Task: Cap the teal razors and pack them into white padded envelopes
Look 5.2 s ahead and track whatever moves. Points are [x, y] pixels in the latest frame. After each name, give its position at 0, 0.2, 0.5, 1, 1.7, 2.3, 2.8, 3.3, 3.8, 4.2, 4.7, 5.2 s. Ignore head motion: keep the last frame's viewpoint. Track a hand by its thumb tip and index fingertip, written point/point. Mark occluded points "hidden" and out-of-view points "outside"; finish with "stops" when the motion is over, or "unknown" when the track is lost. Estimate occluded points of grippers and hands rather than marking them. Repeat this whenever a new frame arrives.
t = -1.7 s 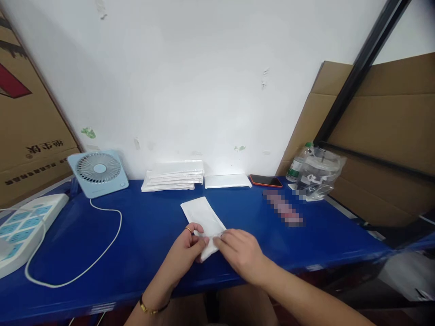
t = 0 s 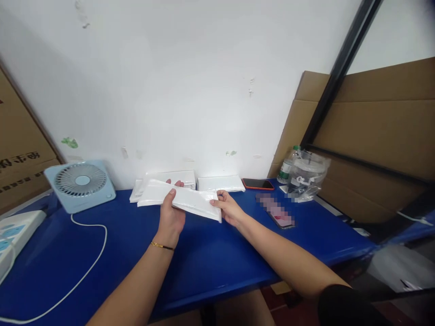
white padded envelope: [182, 198] [192, 195] [188, 193] [160, 162] [146, 211] stops
bunch of teal razors: hidden [225, 210] [228, 209] [225, 210] [220, 213] [224, 227] [223, 225] [217, 229] stops
left hand: [176, 188]/[172, 182] [190, 181]/[181, 177] [190, 179]/[180, 174] [180, 162]/[166, 145] [215, 233]/[208, 205] [220, 242]/[211, 211] [219, 236]/[220, 212] [212, 224]/[209, 224] [210, 215]/[207, 218] [205, 208]/[205, 211] [211, 219]/[206, 220] [211, 222]/[206, 220]
right hand: [212, 200]/[217, 194] [220, 200]/[222, 196] [223, 206]/[222, 195] unknown

